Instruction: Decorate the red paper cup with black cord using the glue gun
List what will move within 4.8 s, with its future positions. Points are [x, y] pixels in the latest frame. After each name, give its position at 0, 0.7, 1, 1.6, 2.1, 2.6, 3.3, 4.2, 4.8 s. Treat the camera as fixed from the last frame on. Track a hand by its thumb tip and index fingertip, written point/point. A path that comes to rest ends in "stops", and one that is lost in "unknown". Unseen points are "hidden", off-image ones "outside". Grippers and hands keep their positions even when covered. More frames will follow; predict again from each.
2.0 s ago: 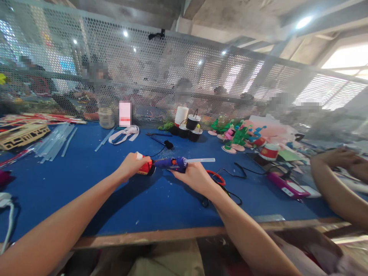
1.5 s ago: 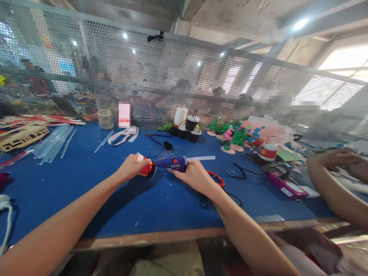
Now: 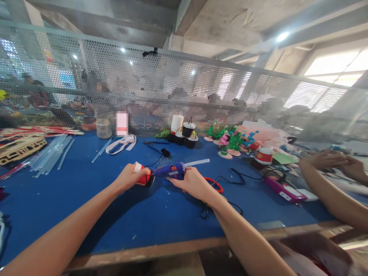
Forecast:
red paper cup with black and white ends: [144, 177] [144, 176] [144, 176] [144, 176] [147, 176] [146, 173] [146, 173] [148, 177] [152, 179]
blue hot glue gun: [173, 171] [171, 175] [171, 176] [172, 173] [174, 168] [183, 155] [184, 157] [192, 163] [192, 163]
left hand: [151, 170]/[143, 178] [150, 169]/[142, 178] [150, 169]/[141, 177] [149, 168]/[142, 177] [151, 170]/[143, 179] [151, 170]/[143, 178] [151, 169]/[143, 178] [154, 167]/[150, 175] [158, 171]/[151, 179]
right hand: [172, 177]/[179, 184] [171, 181]/[176, 187] [171, 181]/[177, 188] [171, 179]/[176, 184] [172, 174]/[178, 180] [178, 163]/[182, 163] [180, 155]/[182, 159] [160, 157]/[162, 161] [159, 159]/[161, 162]

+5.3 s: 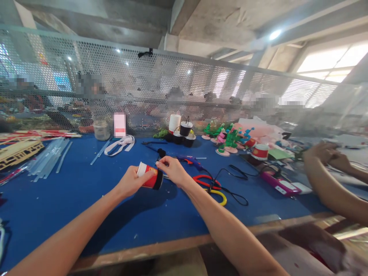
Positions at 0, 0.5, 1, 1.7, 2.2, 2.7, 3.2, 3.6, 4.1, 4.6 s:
blue hot glue gun: [191, 160] [191, 160] [191, 160] [191, 160] [191, 160] [191, 160] [191, 160] [191, 160] [191, 160] [184, 149]
black cord with tufted end: [161, 154] [160, 154] [161, 156] [160, 155] [160, 156] [155, 156] stops
left hand: [157, 174]/[149, 181] [156, 174]/[150, 182] [153, 168]/[150, 175] [149, 162]/[149, 172] [156, 171]/[148, 179] [155, 171]/[148, 178] [155, 171]/[149, 178] [154, 170]/[148, 178] [152, 169]/[146, 177] [150, 169]/[144, 177]
right hand: [156, 162]/[158, 166] [155, 163]/[158, 168] [165, 153]/[165, 163] [153, 178]/[160, 182] [161, 167]/[152, 167] [161, 167]/[157, 167] [162, 166]/[162, 168] [164, 167]/[163, 166] [199, 153]/[201, 160] [186, 158]/[187, 156]

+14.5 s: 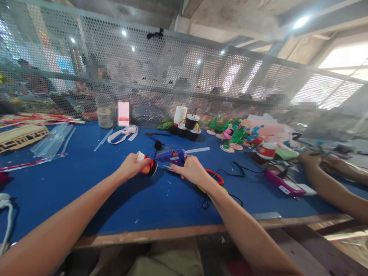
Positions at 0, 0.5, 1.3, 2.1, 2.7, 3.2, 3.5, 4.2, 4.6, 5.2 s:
red paper cup with black and white ends: [147, 165] [147, 165] [147, 159] [154, 166] stops
blue hot glue gun: [175, 156] [174, 155] [186, 149] [193, 157] stops
left hand: [153, 160]/[144, 167] [151, 159]/[144, 167] [151, 157]/[141, 164] [158, 168]/[153, 178] [158, 161]/[152, 170] [159, 164]/[152, 171] [159, 164]/[153, 172] [160, 166]/[151, 174] [160, 168]/[153, 174] [158, 162]/[156, 164]
right hand: [172, 164]/[177, 171] [171, 164]/[175, 170] [184, 150]/[186, 158] [159, 148]/[150, 156] [163, 151]/[164, 154] [164, 150]/[166, 154] [164, 151]/[166, 154] [162, 154]/[163, 156] [161, 154]/[164, 158] [162, 154]/[166, 159]

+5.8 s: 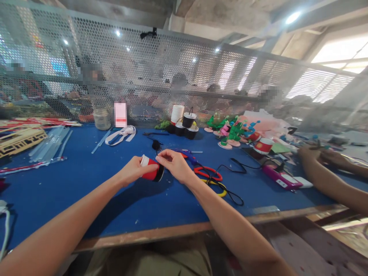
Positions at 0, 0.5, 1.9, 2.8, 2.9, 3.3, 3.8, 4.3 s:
red paper cup with black and white ends: [152, 169] [152, 170] [147, 165] [143, 166] stops
blue hot glue gun: [189, 156] hidden hidden [176, 155] [176, 156] [173, 161] stops
left hand: [159, 168]/[151, 171] [158, 167]/[150, 171] [152, 161]/[143, 167] [147, 160]/[142, 165] stops
right hand: [156, 158]/[157, 160] [169, 146]/[167, 153] unknown

